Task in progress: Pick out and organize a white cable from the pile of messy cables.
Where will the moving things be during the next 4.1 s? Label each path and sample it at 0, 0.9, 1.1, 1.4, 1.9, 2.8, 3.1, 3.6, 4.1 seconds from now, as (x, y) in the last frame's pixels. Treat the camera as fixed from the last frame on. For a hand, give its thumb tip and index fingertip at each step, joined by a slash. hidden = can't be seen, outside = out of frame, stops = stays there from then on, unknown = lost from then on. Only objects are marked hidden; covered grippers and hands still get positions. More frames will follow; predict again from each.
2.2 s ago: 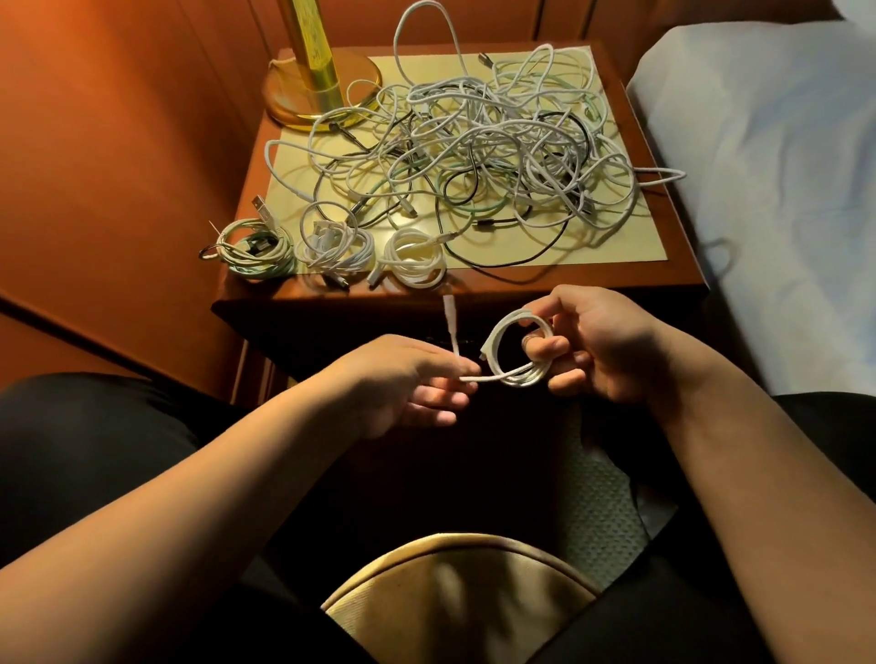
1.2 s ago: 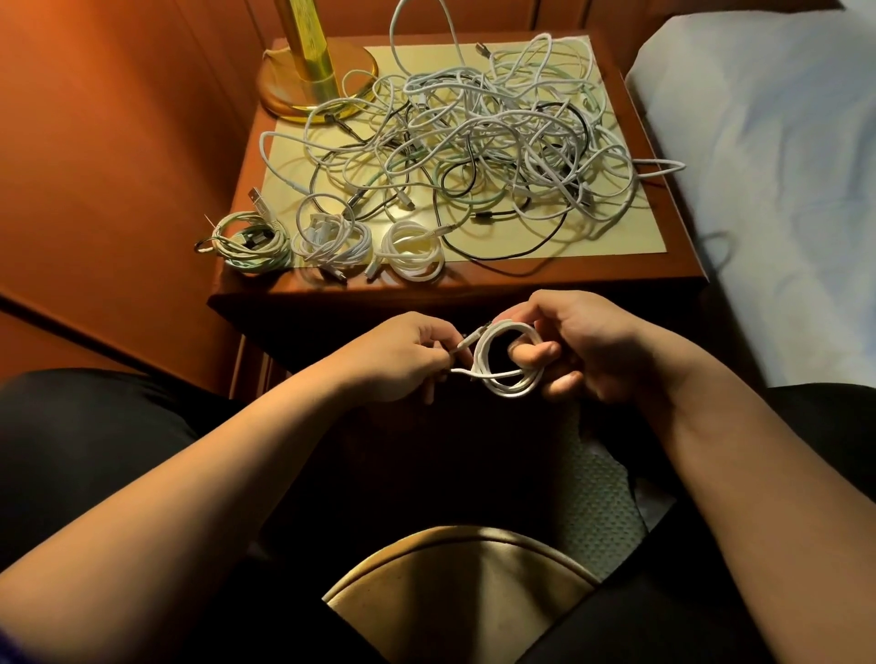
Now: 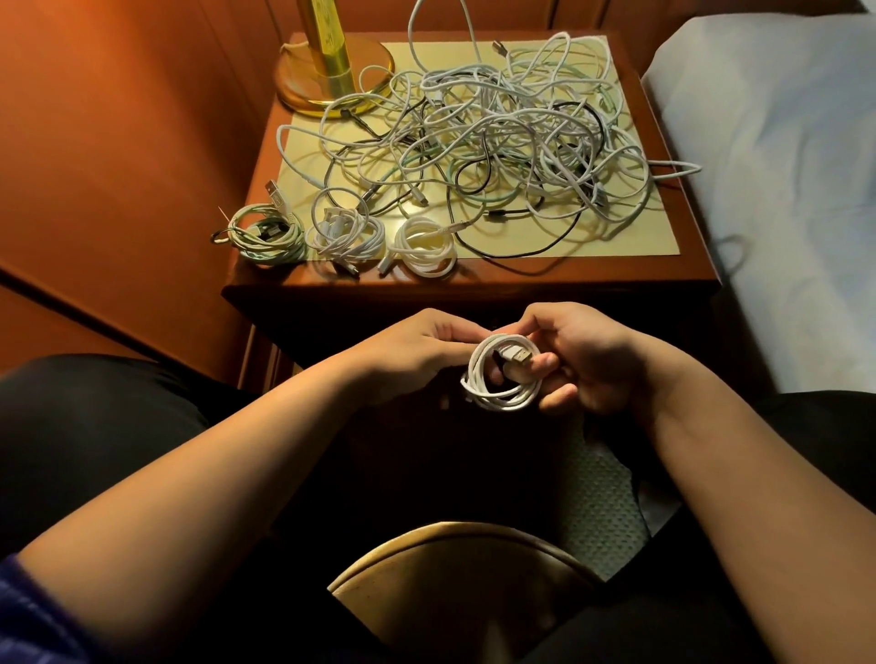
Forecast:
white USB cable: (501, 372) (494, 369) (480, 362) (474, 379) (497, 337) (492, 345) (482, 329) (490, 304) (502, 276)
left hand: (496, 352)/(514, 355) (494, 328)/(497, 316) (477, 294)/(475, 289) (487, 311)/(485, 304) (498, 322)/(491, 303) (494, 330)/(497, 318) (482, 304)/(483, 304) (486, 273)/(476, 293) (504, 253)/(486, 264)
right hand: (509, 333)/(482, 365) (499, 323)/(490, 337) (480, 320)/(464, 338) (476, 336)/(468, 351) (506, 284)/(475, 321) (515, 293)/(525, 281) (513, 288)/(516, 279) (507, 342)/(496, 296) (520, 310)/(505, 288)

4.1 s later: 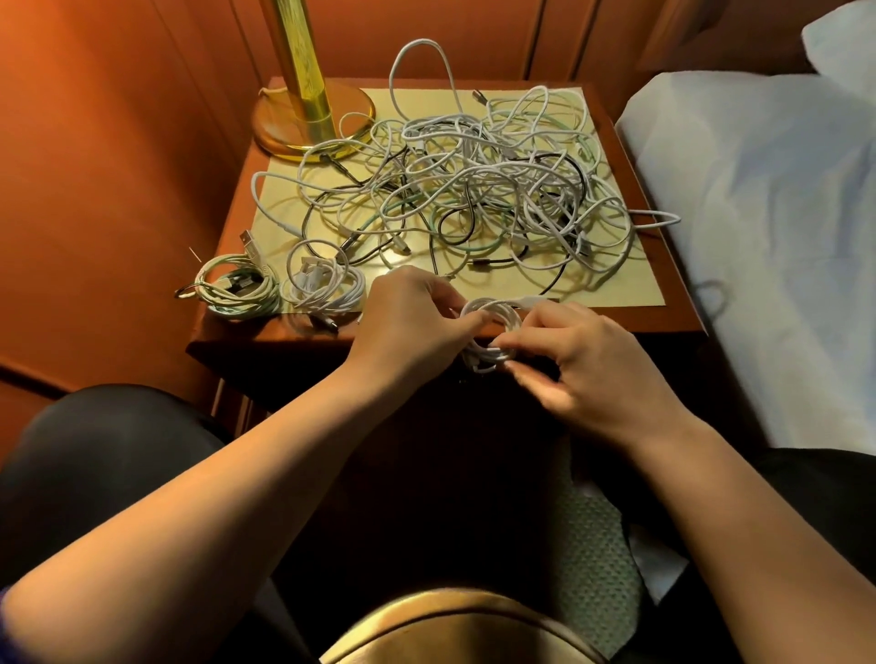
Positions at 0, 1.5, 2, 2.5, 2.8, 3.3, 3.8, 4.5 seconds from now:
white USB cable: (489, 333) (535, 339) (527, 317) (492, 301) (492, 304) (485, 299) (490, 308) (386, 275)
black USB cable: (433, 263) (433, 263) (433, 263) (446, 286) (445, 288) (437, 289) (439, 290) (413, 230)
left hand: (490, 309)/(472, 319) (500, 320)/(502, 337) (480, 299)/(481, 314) (457, 226)/(450, 229) (460, 247)/(448, 240) (397, 264)/(421, 256) (417, 269)/(429, 261) (390, 234)/(400, 219)
right hand: (508, 369)/(492, 344) (545, 340)/(556, 327) (535, 314)/(544, 302) (497, 291)/(510, 287) (507, 289)/(529, 294) (480, 329)/(478, 304) (501, 339)/(491, 321) (416, 312)/(402, 304)

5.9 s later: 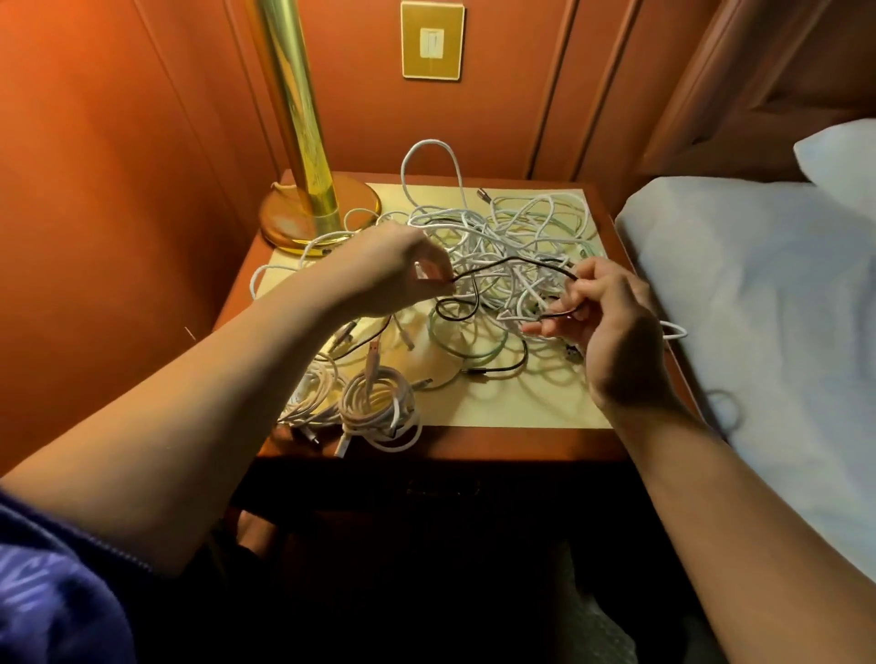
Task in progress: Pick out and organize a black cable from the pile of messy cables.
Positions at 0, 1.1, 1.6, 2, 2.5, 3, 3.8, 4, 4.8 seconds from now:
black USB cable: (511, 259) (520, 197) (509, 206) (501, 105) (506, 87) (532, 125) (528, 153) (541, 162) (576, 172)
left hand: (454, 287)/(453, 282) (426, 168)/(401, 224) (380, 156)/(370, 191) (380, 125)/(386, 173) (357, 68)/(429, 80) (544, 299)/(538, 295) (535, 182)/(527, 190) (550, 197)/(546, 189) (553, 206)/(555, 198)
right hand: (582, 280)/(564, 286) (618, 283)/(611, 288) (642, 286)/(635, 285) (609, 259)/(599, 266) (592, 252)/(575, 263) (585, 238)/(571, 244) (525, 303)/(528, 320) (535, 288)/(527, 313) (530, 305)/(541, 332)

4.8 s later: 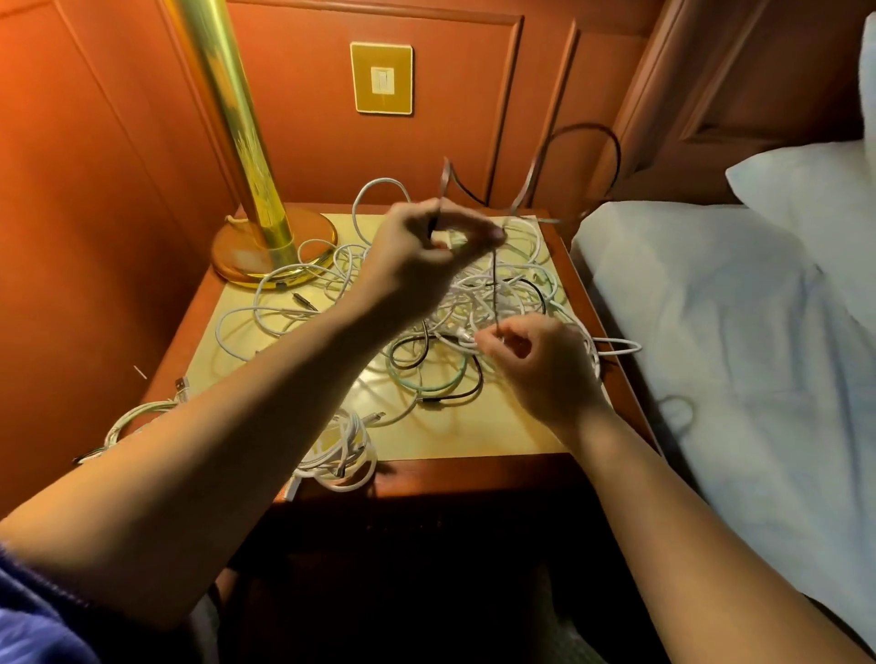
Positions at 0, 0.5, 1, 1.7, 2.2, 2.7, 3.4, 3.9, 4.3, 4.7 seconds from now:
black USB cable: (513, 205) (485, 103) (440, 167) (477, 428) (451, 586) outside (368, 657) outside (331, 574) (366, 548)
left hand: (491, 239)/(494, 231) (464, 149)/(471, 137) (429, 162)/(427, 170) (472, 464)/(472, 479) (427, 623)/(432, 633) (438, 618)/outside (380, 648)/(412, 661) outside (324, 511)/(379, 567) (393, 550)/(419, 590)
right hand: (480, 333)/(492, 359) (448, 334)/(448, 325) (460, 296)/(449, 270) (469, 542)/(446, 555) (486, 584)/(461, 552) (456, 572)/(404, 550) outside (442, 577)/(434, 590) (346, 641)/outside (394, 618)/(400, 596)

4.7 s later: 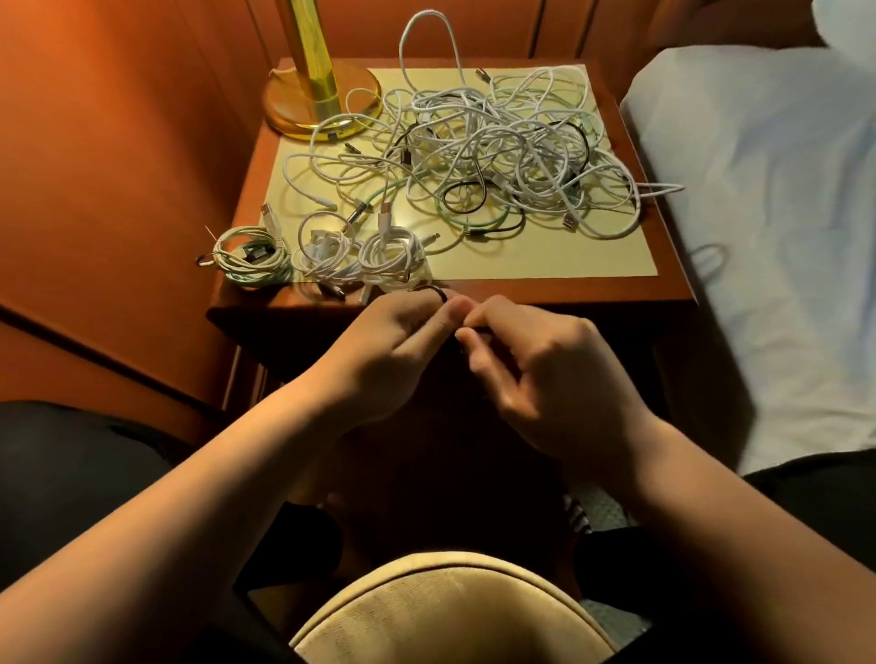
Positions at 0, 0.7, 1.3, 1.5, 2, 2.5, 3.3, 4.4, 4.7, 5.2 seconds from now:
black USB cable: (441, 298) (437, 321) (470, 331) (463, 358) (425, 322) (454, 340) (462, 320) (440, 300) (454, 332) (463, 352)
left hand: (461, 303)/(480, 336) (426, 261)/(491, 288) (472, 296)/(472, 385) (488, 309)/(493, 379) (425, 267)/(471, 278) (469, 296)/(483, 376) (475, 300)/(468, 351) (458, 304)/(468, 332) (480, 321)/(485, 357) (498, 355)/(471, 392)
right hand: (466, 335)/(467, 333) (455, 341)/(459, 396) (501, 301)/(494, 323) (489, 301)/(481, 323) (459, 366)/(486, 405) (500, 309)/(506, 302) (487, 322)/(489, 338) (507, 310)/(514, 330) (495, 324)/(469, 306) (491, 385)/(459, 365)

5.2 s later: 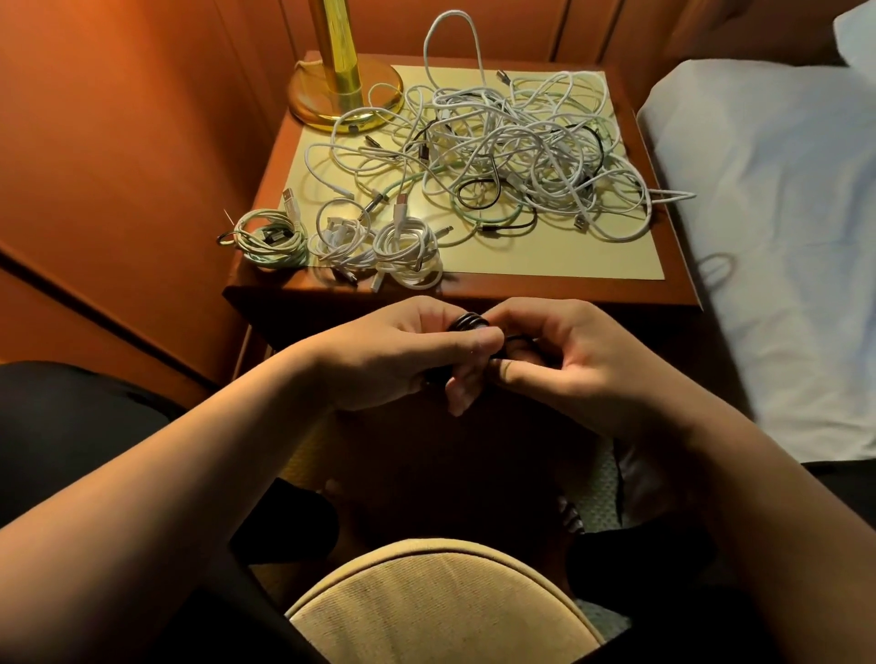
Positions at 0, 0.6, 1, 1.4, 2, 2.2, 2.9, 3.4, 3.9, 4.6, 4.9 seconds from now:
black USB cable: (471, 335) (461, 306) (461, 297) (464, 310) (469, 309) (466, 313) (465, 360) (454, 333) (455, 328) (500, 300) (489, 311)
left hand: (504, 339)/(476, 373) (455, 268)/(456, 312) (439, 255)/(426, 288) (447, 265)/(438, 302) (453, 261)/(454, 311) (456, 265)/(472, 322) (471, 306)/(470, 343) (463, 286)/(459, 297) (468, 292)/(471, 298) (482, 339)/(470, 326) (479, 348)/(466, 344)
right hand: (496, 370)/(466, 349) (517, 319)/(504, 331) (525, 290)/(518, 304) (499, 304)/(483, 315) (448, 335)/(438, 346) (446, 359)/(450, 329) (441, 451)/(457, 438) (467, 306)/(449, 334) (484, 283)/(481, 328) (539, 268)/(538, 309) (522, 275)/(526, 315)

